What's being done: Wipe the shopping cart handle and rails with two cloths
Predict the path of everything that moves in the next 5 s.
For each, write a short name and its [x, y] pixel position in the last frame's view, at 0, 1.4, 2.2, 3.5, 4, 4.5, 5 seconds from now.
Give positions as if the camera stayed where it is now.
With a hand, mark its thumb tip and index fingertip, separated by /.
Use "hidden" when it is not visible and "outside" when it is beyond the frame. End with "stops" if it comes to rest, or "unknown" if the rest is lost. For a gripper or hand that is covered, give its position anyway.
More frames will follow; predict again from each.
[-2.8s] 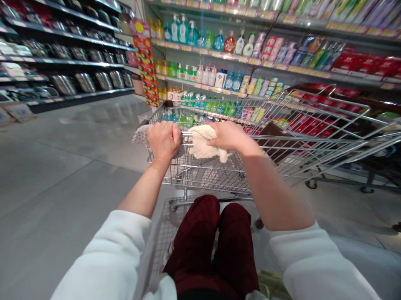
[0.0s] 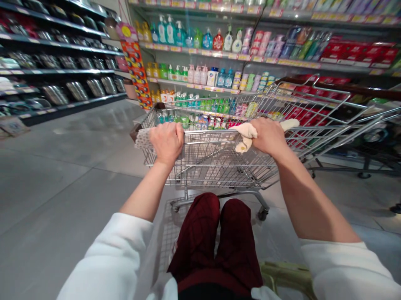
cream patterned cloth: [247, 135] [304, 130] [237, 132] [287, 129] [301, 128] [232, 133] [226, 135]
gray textured cloth: [143, 139] [135, 138] [155, 138] [134, 137] [135, 138] [170, 137] [181, 136]
left hand: [180, 125]/[179, 134] [168, 128]/[166, 135] [190, 126]/[189, 133] [168, 131]/[166, 135] [167, 128]/[167, 135] [206, 126]/[204, 132] [217, 129]/[213, 131]
right hand: [251, 134]/[250, 132] [305, 123]/[308, 124] [239, 122]/[246, 127] [287, 124]/[291, 125] [308, 120]/[309, 123] [233, 122]/[238, 127] [227, 125]/[232, 126]

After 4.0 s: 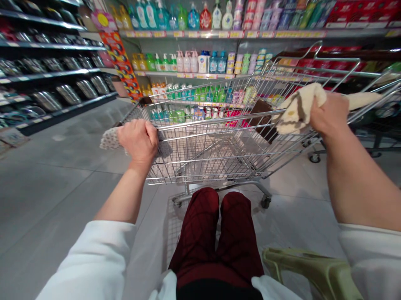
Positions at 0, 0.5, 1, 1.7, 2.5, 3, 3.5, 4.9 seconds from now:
cream patterned cloth: [302, 108] [222, 123] [215, 126] [249, 117] [321, 100] [259, 115] [221, 122] [259, 114]
gray textured cloth: [112, 139] [151, 134] [164, 132] [112, 139] [113, 139] [143, 136] [173, 129] [142, 136]
left hand: [148, 124]/[150, 132] [190, 118]/[190, 125] [203, 120]/[200, 123] [152, 126]/[152, 132] [151, 124]/[151, 134] [181, 118]/[181, 127] [212, 118]/[208, 122] [178, 118]/[179, 127]
right hand: [310, 98]/[311, 102] [221, 109]/[228, 115] [213, 114]/[222, 115] [249, 110]/[255, 114] [327, 91]/[329, 95] [259, 102]/[265, 109] [221, 111]/[225, 114] [262, 102]/[266, 107]

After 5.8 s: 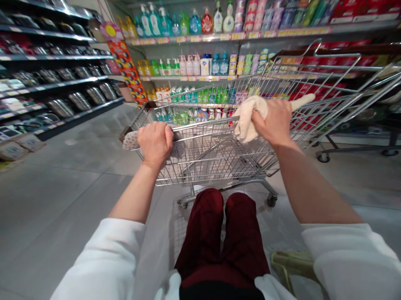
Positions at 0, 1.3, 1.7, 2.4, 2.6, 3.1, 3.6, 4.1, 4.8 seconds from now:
cream patterned cloth: [251, 118] [228, 113] [228, 121] [327, 101] [321, 99] [301, 99] [286, 102] [282, 103] [292, 99]
gray textured cloth: [132, 141] [189, 131] [180, 131] [120, 141] [120, 138] [123, 128] [124, 124] [169, 116] [245, 170]
metal wire shopping cart: [218, 143] [216, 145] [216, 146] [221, 143] [221, 140] [217, 139] [216, 138] [215, 133] [216, 132]
left hand: [167, 128]/[167, 132] [223, 117]/[221, 119] [217, 120]/[214, 122] [152, 130]/[151, 134] [153, 127]/[152, 134] [149, 118]/[150, 126] [146, 114]/[147, 123] [153, 117]/[161, 123] [248, 150]/[244, 145]
right hand: [250, 110]/[255, 112] [228, 109]/[233, 114] [230, 113]/[237, 115] [328, 88]/[331, 94] [326, 91]/[327, 94] [304, 95]/[307, 93] [290, 94]/[294, 95] [286, 95]/[287, 95] [278, 121]/[280, 108]

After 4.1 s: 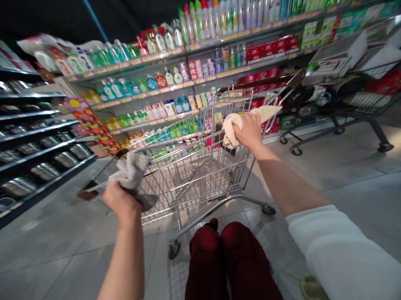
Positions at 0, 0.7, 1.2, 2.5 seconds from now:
cream patterned cloth: [234, 129] [240, 125] [252, 155] [248, 130]
gray textured cloth: [133, 173] [230, 196] [234, 191] [234, 189]
metal wire shopping cart: [188, 171] [191, 167] [198, 161] [198, 161]
left hand: [115, 182]/[124, 185] [226, 174]/[222, 170] stops
right hand: [234, 124]/[236, 122] [237, 144]/[235, 133] [244, 155]/[245, 148] [237, 145]/[239, 135]

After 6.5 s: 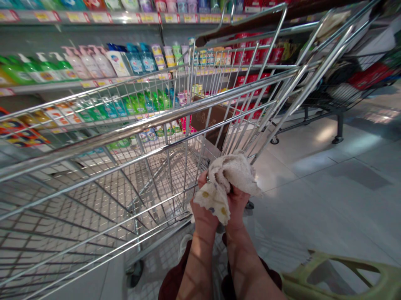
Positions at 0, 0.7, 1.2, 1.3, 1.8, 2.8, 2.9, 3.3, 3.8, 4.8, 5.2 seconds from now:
cream patterned cloth: [226, 182] [225, 181] [221, 190] [216, 200] outside outside outside outside outside hidden hidden
gray textured cloth: hidden hidden [206, 241] [188, 279] [90, 179] [54, 244] [43, 257] hidden hidden hidden hidden
metal wire shopping cart: [160, 167] [159, 171] [132, 189] [122, 202] [135, 204] [116, 260] [108, 270] outside outside outside hidden
right hand: [217, 183]/[221, 171] [217, 182]/[218, 171] [212, 194]/[211, 185] [204, 208]/[202, 200] outside outside outside outside outside unknown

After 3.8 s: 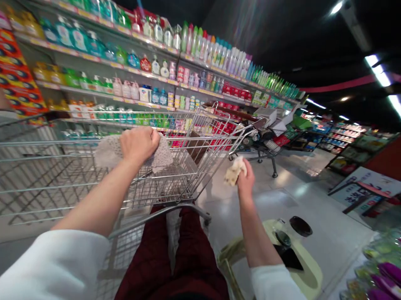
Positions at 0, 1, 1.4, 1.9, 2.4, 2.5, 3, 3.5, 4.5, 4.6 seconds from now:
cream patterned cloth: [236, 171] [226, 130] [193, 130] [217, 133] [249, 121] [248, 122] [252, 117] [233, 147] [242, 142] [238, 149]
gray textured cloth: [128, 153] [130, 154] [145, 153] [141, 153] [140, 153] [139, 152] stops
metal wire shopping cart: [138, 171] [140, 171] [141, 168] [140, 168] [144, 165] [146, 162] [154, 167] [151, 166] stops
left hand: [154, 132]/[150, 137] [154, 133]/[152, 136] [173, 131]/[169, 137] stops
right hand: [241, 170]/[242, 160] [210, 130]/[212, 134] [178, 135]/[181, 136] [226, 135]/[219, 129] [253, 116]/[254, 118] [253, 115]/[254, 117] [255, 119]/[256, 118] [224, 154]/[226, 149] [241, 141]/[238, 142] [236, 149]/[232, 149]

